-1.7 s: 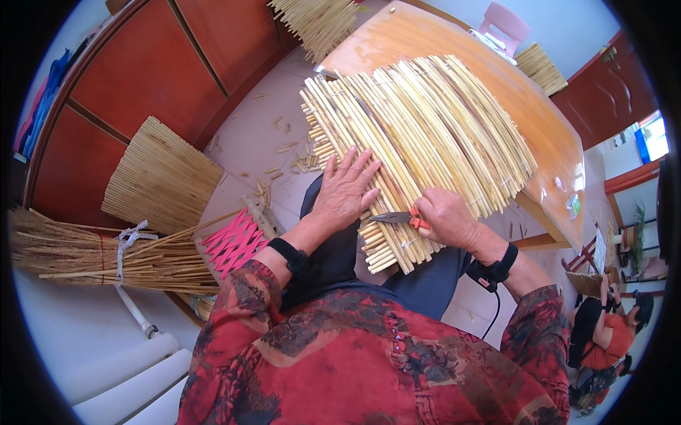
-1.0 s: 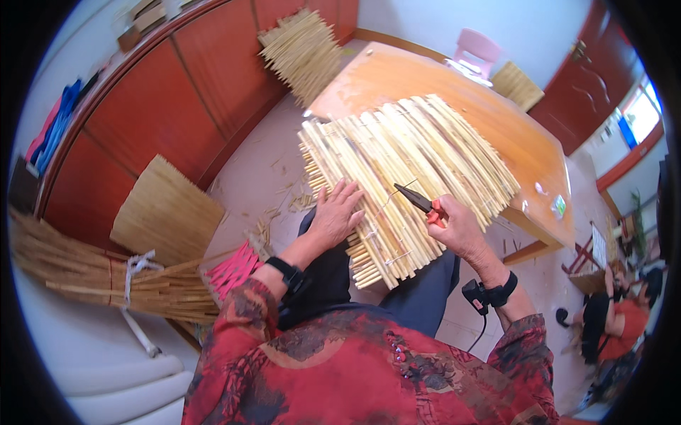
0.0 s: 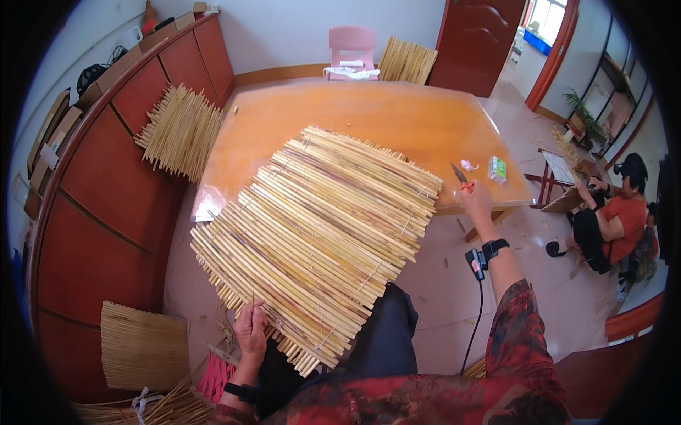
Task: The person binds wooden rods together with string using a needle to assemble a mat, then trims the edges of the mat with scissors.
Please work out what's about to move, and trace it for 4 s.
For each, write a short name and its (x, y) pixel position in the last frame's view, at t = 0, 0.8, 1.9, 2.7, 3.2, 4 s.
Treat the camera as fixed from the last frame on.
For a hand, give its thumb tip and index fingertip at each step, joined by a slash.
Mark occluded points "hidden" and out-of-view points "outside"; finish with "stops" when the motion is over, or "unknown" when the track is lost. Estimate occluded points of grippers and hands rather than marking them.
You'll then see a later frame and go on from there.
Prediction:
mat of wooden rods: (317, 239) (301, 254) (295, 260) (286, 262) (293, 258) (304, 255)
white string with needle: (264, 312) (270, 310) hidden (346, 307) (296, 329) (349, 282)
left hand: (257, 309)/(262, 304) (276, 312)/(281, 308) (284, 334)/(288, 321) (283, 353)/(286, 339) (310, 336)/(316, 324) (310, 332)/(316, 319)
right hand: (460, 188)/(465, 188) (332, 307)/(325, 298) unknown

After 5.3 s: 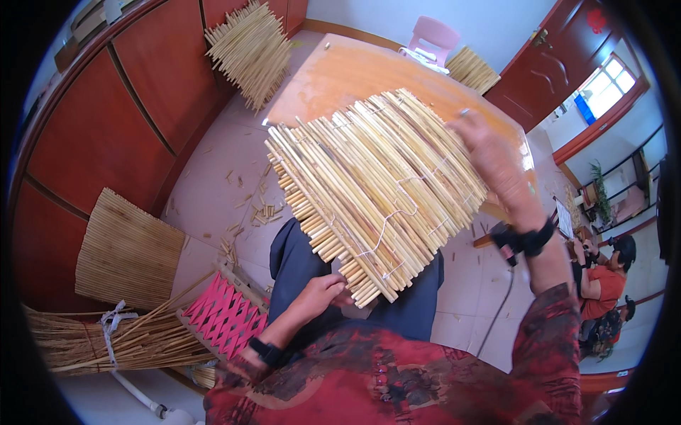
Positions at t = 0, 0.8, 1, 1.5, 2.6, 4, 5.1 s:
white string with needle: (406, 202) (417, 191) (413, 189) (414, 183) (401, 189) (495, 265) (516, 268)
left hand: (339, 287)/(348, 290) (335, 247)/(339, 236) (338, 244)/(344, 222) (343, 243)/(348, 220) (364, 242)/(367, 210) (465, 220)/(461, 222) (542, 249)/(541, 250)
right hand: (451, 151)/(441, 138) (464, 132)/(458, 136) (451, 113)/(446, 115) (379, 254)/(378, 248) (358, 238)/(360, 259) (530, 305)/(527, 308) (510, 289)/(513, 268)

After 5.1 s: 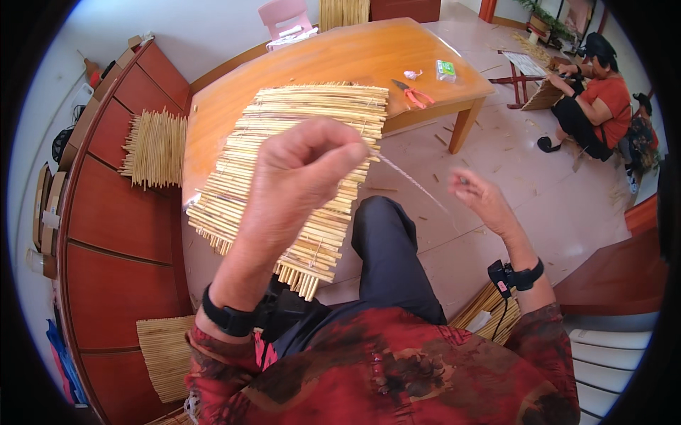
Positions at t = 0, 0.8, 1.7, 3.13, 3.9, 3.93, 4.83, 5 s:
white string with needle: (410, 178) (384, 183) (353, 245) (347, 126) (476, 199) (479, 205) (278, 179) (250, 192)
left hand: (366, 153)/(369, 155) (161, 184)/(165, 179) (342, 251)/(340, 245) (229, 199)/(229, 196) (236, 181)/(252, 200) (226, 180)/(242, 197) (230, 231)/(235, 230) (283, 287)/(294, 288)
right hand: (453, 194)/(447, 167) (476, 195)/(474, 200) (365, 244)/(364, 243) (585, 23)/(575, 12) (608, 129)/(603, 126) (608, 131)/(604, 128) outside outside

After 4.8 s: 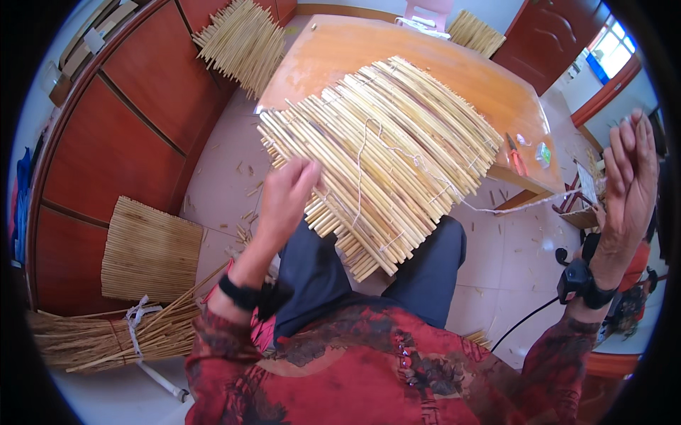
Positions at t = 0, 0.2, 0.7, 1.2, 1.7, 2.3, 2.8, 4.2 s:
mat of wooden rods: (379, 161) (379, 161) (376, 157) (378, 154) (351, 87) (298, 87) (289, 94) (284, 86)
white string with needle: (415, 161) (393, 157) (391, 152) (400, 143) (384, 158) (317, 184) (278, 193) (281, 205)
left hand: (320, 175)/(320, 175) (328, 258)/(333, 262) (363, 237)/(361, 222) (358, 239)/(349, 216) (315, 259)/(297, 223) (287, 202)/(278, 172) (277, 202)/(268, 177) (283, 215)/(274, 192)
right hand: (638, 133)/(625, 102) (615, 64)/(592, 33) (395, 188)/(390, 190) (396, 193)/(388, 193) (387, 180)/(379, 168) (350, 174)/(344, 162) (296, 199)/(291, 189) (308, 209)/(294, 198)

